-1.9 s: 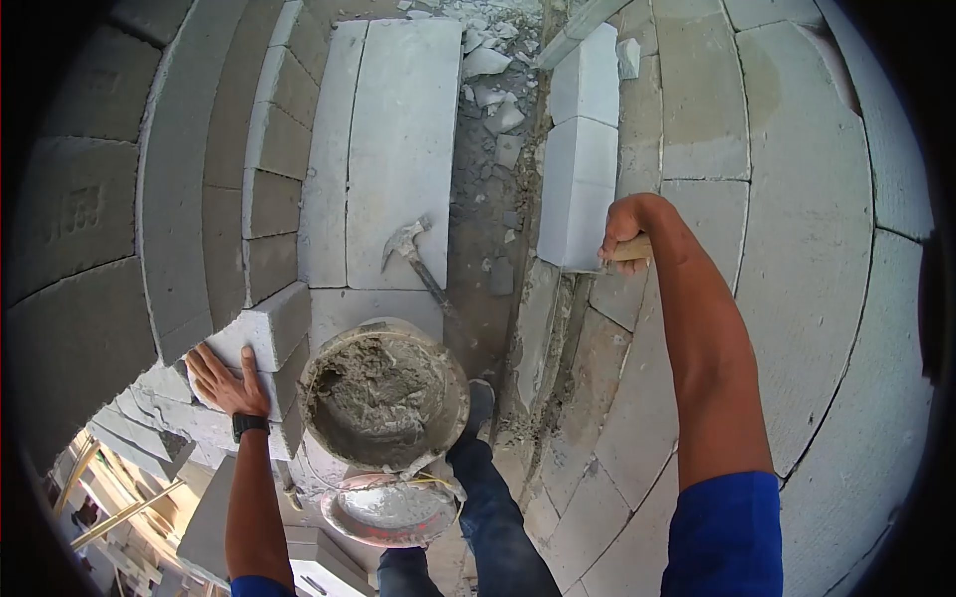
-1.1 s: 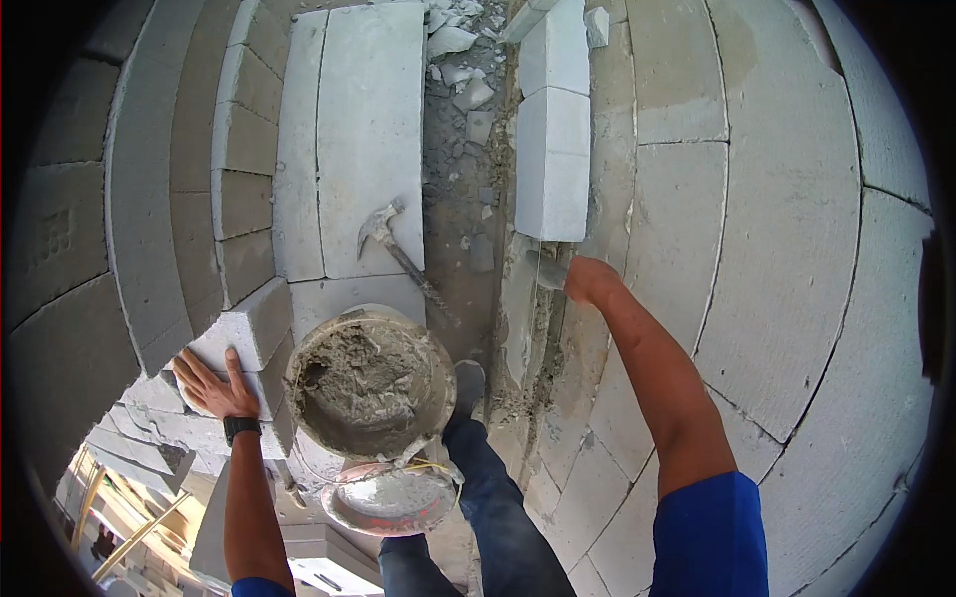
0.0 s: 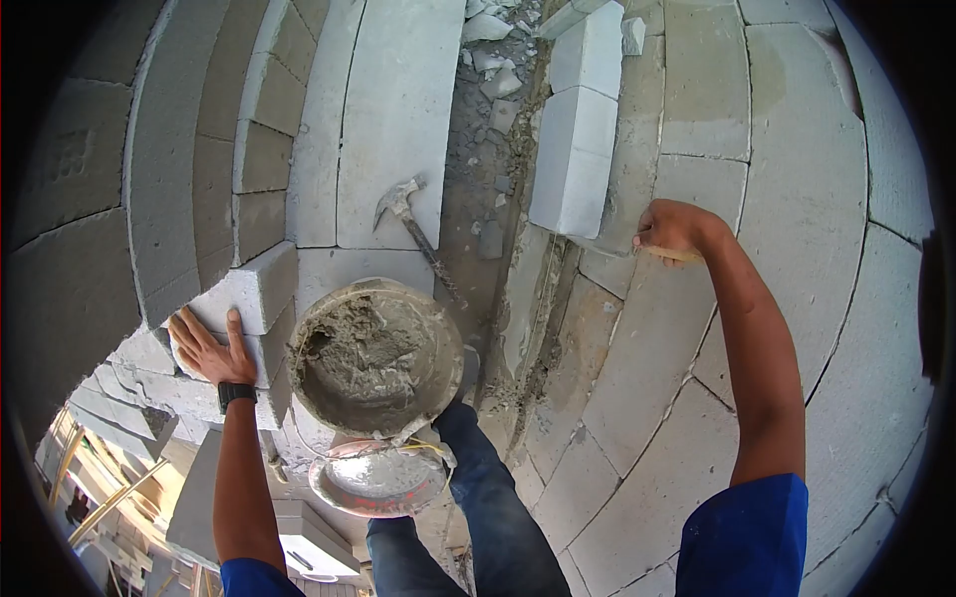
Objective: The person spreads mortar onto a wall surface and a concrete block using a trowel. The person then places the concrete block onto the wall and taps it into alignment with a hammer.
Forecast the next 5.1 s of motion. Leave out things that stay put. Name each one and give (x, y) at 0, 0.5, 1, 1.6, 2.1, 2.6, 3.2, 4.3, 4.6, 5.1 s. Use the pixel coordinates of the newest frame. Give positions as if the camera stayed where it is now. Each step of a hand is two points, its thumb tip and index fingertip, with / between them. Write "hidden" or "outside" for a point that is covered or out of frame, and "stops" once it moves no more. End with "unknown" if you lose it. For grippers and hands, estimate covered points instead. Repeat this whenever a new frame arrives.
steel trowel with wooden handle: (615, 251) (604, 234) (605, 262) (372, 487) (384, 507) (384, 507) (384, 507) (403, 514) (372, 550) (221, 578)
light gray concrete block: (193, 496) (193, 496) (193, 496) (193, 496) (193, 496) (257, 505) (253, 512) (222, 517) (213, 501) (216, 503)
left hand: (231, 313)/(181, 306) (232, 314)/(181, 310) (235, 311)/(178, 306) outside/(237, 565) (169, 548)/(178, 526) (234, 553)/(228, 538) (260, 574)/(235, 558) (226, 575)/(181, 544) (211, 561)/(177, 536) (212, 566)/(181, 544)
right hand: (640, 245)/(654, 252) (616, 230)/(634, 236) (648, 331)/(654, 323) (360, 533)/(364, 516) (198, 572)/(163, 546) (275, 583)/(241, 573) (275, 588)/(244, 571) (417, 553)/(426, 547) (395, 590)/(398, 581) outside

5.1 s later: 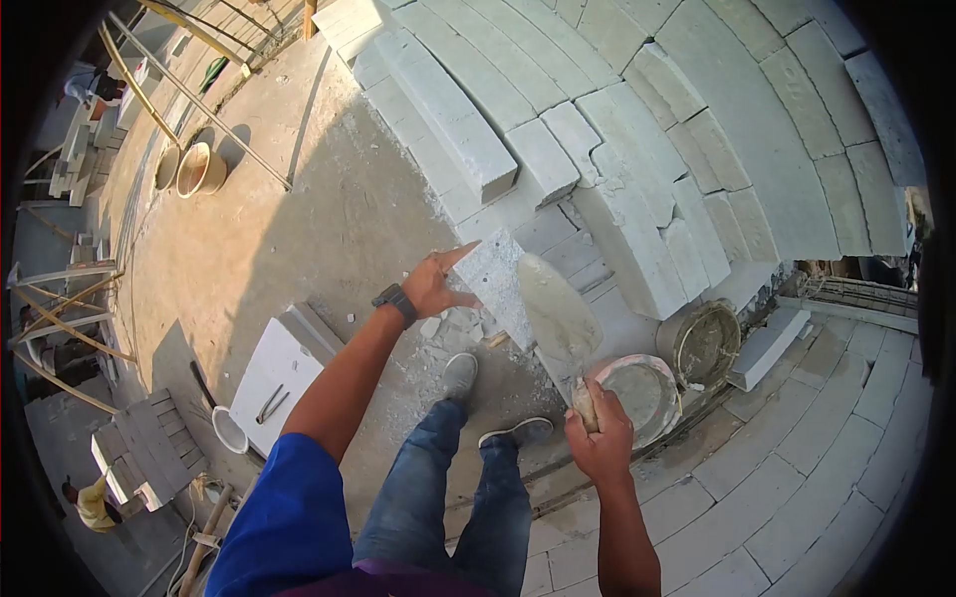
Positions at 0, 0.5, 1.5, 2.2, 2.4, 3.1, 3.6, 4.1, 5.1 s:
steel trowel with wooden handle: (562, 328) (525, 309) (522, 311) (522, 308) (520, 309) (524, 309) (527, 310) (636, 412) (608, 428)
light gray concrete block: (500, 284) (514, 293) (512, 293) (513, 294) (509, 293) (509, 295) (500, 299) (480, 282) (498, 302)
left hand: (477, 305)/(479, 244) (474, 307)/(477, 242) (474, 303)/(480, 242) (475, 305)/(480, 242) (474, 306)/(480, 243) (473, 305)/(478, 242) (471, 304)/(479, 245) (465, 301)/(466, 252) (467, 280)/(505, 223)
right hand: (574, 416)/(588, 381) (545, 397)/(557, 368) (548, 402)/(557, 371) (541, 398)/(553, 366) (547, 398)/(559, 367) (546, 389)/(559, 357) (560, 390)/(575, 359) (612, 460)/(631, 447) (510, 329)/(561, 299)

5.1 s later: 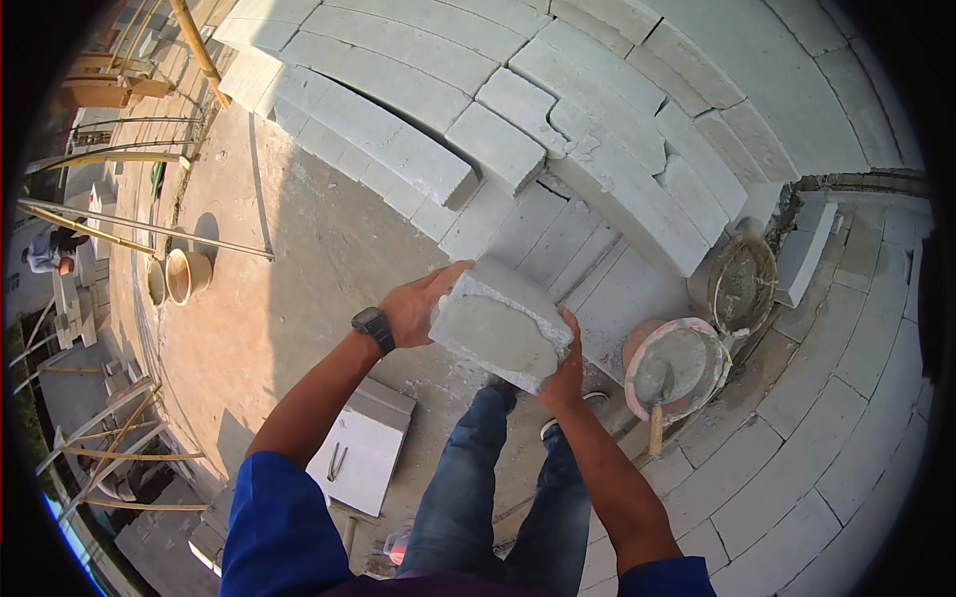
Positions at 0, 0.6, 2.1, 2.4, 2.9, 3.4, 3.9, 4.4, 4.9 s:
light gray concrete block: (502, 322) (435, 300) (485, 382) (679, 516) (784, 487) (792, 450) (802, 381) (777, 347) (774, 334)
left hand: (453, 331)/(469, 260) (399, 302)/(401, 276) (432, 380)/(436, 343) (604, 513)/(637, 459) (758, 539)/(761, 504) (800, 484)/(792, 464) (774, 261)/(768, 232) (715, 216)/(697, 184) unknown
right hand: (518, 360)/(563, 313) (450, 342)/(496, 303) (537, 446)/(597, 378) (706, 566)/(758, 482) (716, 534)/(747, 536) (754, 463)/(770, 483) (787, 392)/(812, 395) (765, 356)/(788, 357) (762, 340)/(783, 341)

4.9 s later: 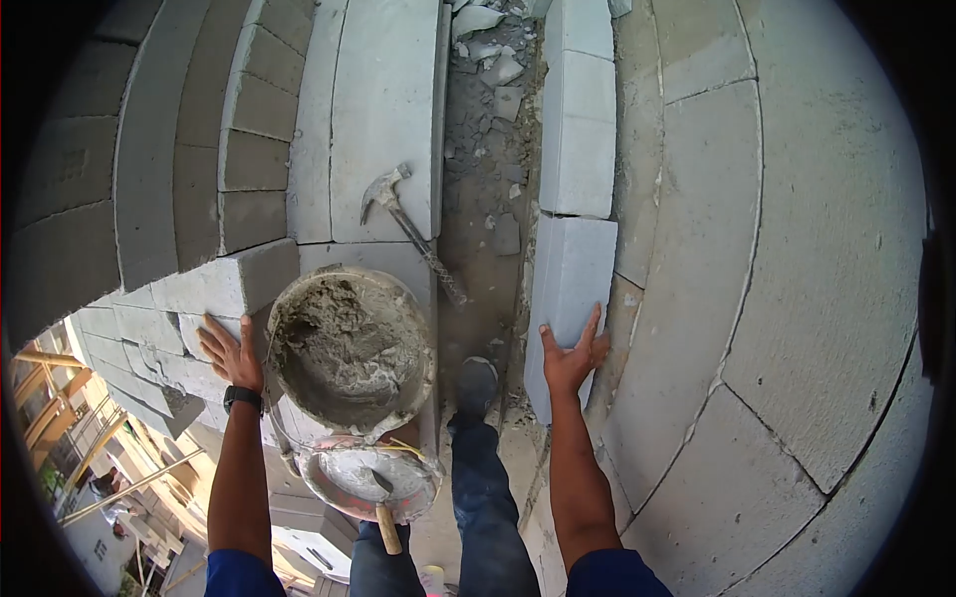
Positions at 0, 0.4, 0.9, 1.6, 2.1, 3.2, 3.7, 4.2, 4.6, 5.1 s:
right hand: (546, 333)/(601, 306) (542, 330)/(594, 305) (538, 327)/(591, 302) (566, 369)/(592, 356) (565, 393)/(569, 389) (565, 392)/(561, 393) stops

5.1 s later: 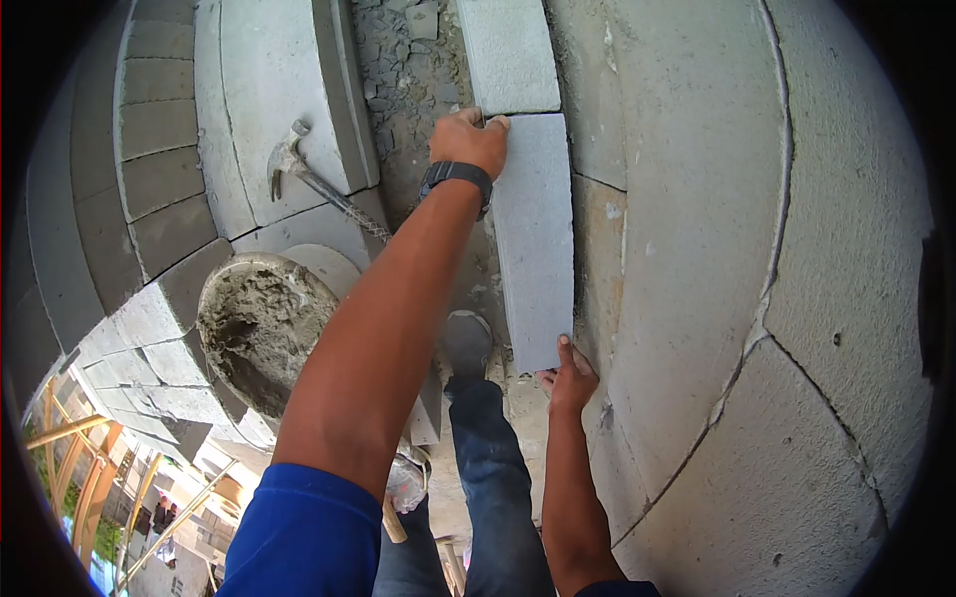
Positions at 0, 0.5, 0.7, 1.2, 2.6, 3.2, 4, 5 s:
light gray concrete block: (533, 239) (533, 239) (533, 239) (534, 240) (524, 221) (528, 231) (531, 252) (551, 322)
small gray stone fragment: hidden hidden hidden hidden (394, 155) hidden hidden (543, 346)
left hand: (502, 122)/(481, 117) (500, 121)/(480, 119) (499, 121)/(480, 118) (504, 123)/(476, 117) (496, 123)/(469, 104) (503, 121)/(471, 104) (511, 114)/(493, 109) (541, 386)/(581, 358)
right hand: (561, 337)/(560, 344) (562, 337)/(562, 344) (563, 337)/(561, 344) (569, 340)/(560, 347) (386, 156)/(396, 137) (426, 238)/(438, 227) (533, 353)/(536, 353) (535, 344)/(543, 338)

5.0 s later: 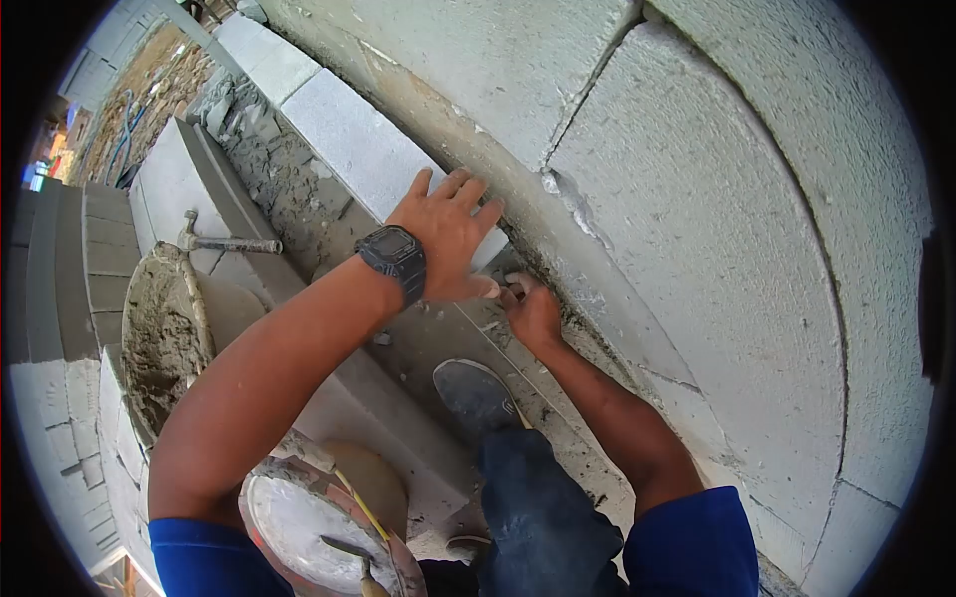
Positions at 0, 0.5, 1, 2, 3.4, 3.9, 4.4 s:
light gray concrete block: (381, 161) (379, 159) (377, 160) (375, 158) (372, 159) (367, 159) (362, 156)
small gray stone fragment: (514, 290) (496, 278) (496, 280) (495, 278) hidden hidden hidden
left hand: (485, 281)/(492, 199) (466, 274)/(480, 217) stops
right hand: (500, 292)/(509, 283) (491, 293)/(501, 272) (497, 292)/(502, 277) (492, 288)/(498, 274) (484, 288)/(479, 289) (487, 279)/(485, 284) (484, 273)/(486, 277)

